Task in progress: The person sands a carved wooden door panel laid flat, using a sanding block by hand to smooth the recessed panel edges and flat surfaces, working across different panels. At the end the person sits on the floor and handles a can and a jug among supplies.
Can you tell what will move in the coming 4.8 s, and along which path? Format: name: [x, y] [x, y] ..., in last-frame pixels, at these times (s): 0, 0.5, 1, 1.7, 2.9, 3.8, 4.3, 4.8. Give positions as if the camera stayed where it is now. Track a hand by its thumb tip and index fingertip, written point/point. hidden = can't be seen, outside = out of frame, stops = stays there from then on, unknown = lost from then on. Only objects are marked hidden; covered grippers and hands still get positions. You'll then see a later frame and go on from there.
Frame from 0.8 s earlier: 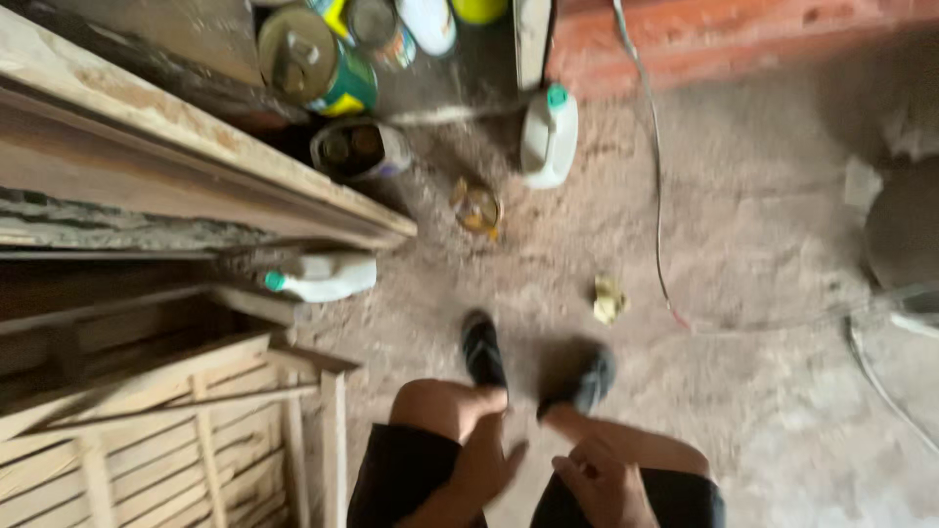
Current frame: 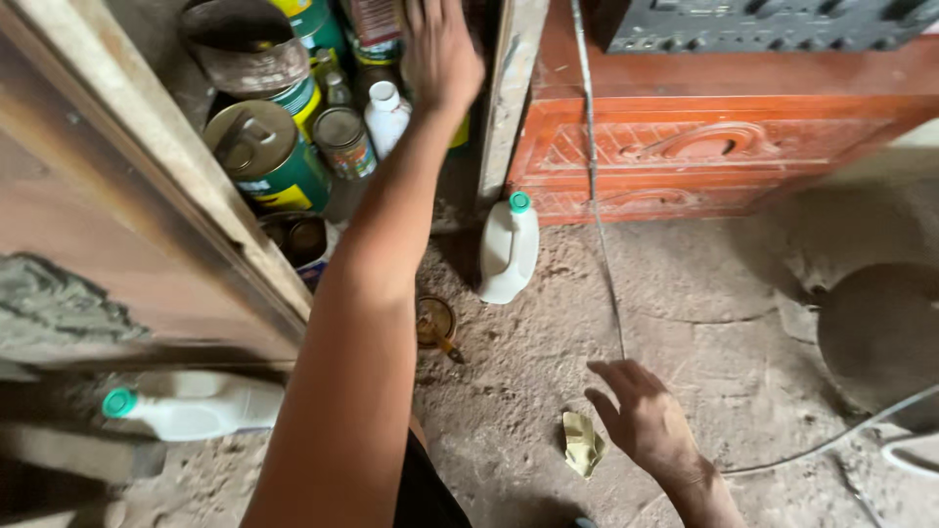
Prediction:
dusty rectangular tin with red label: hidden hidden [428, 61] [411, 157] [454, 164] stops
gold rectangular tin with colourful label: [374, 21] [374, 21] [374, 21] [374, 21] [374, 21] [383, 113] [392, 209] [568, 332]
small round metal cap: hidden hidden hidden hidden hidden hidden [366, 135] [596, 318]
right hand: [587, 393]/[589, 368] [595, 409]/[598, 382] [581, 412]/[583, 384] [573, 390]/[573, 366] [527, 3]/outside [517, 1]/outside [566, 172]/[588, 138] [605, 309]/[617, 302]

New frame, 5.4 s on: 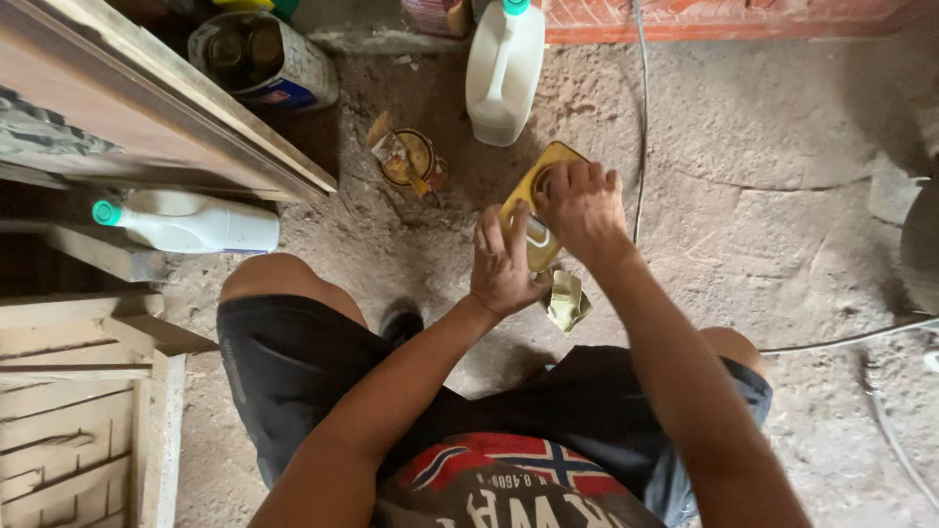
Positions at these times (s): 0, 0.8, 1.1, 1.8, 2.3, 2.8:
gold rectangular tin with colourful label: [543, 205] [521, 242] [529, 199] [529, 201] [529, 201] [530, 185]
small round metal cap: [553, 183] [576, 191] [592, 196] [592, 196] hidden hidden
paintbrush with yellow handle: [402, 161] [402, 161] [402, 161] [391, 159] [461, 255] [445, 262]
left hand: [559, 269]/[518, 203] [536, 293]/[473, 240] [557, 260]/[478, 206] [421, 208]/[418, 216] [452, 265]/[443, 262] [435, 171]/[416, 118]
right hand: [537, 194]/[559, 175] [571, 205]/[580, 173] [587, 142]/[582, 134] [597, 140]/[617, 124] [552, 166]/[574, 143] [505, 236]/[527, 156]

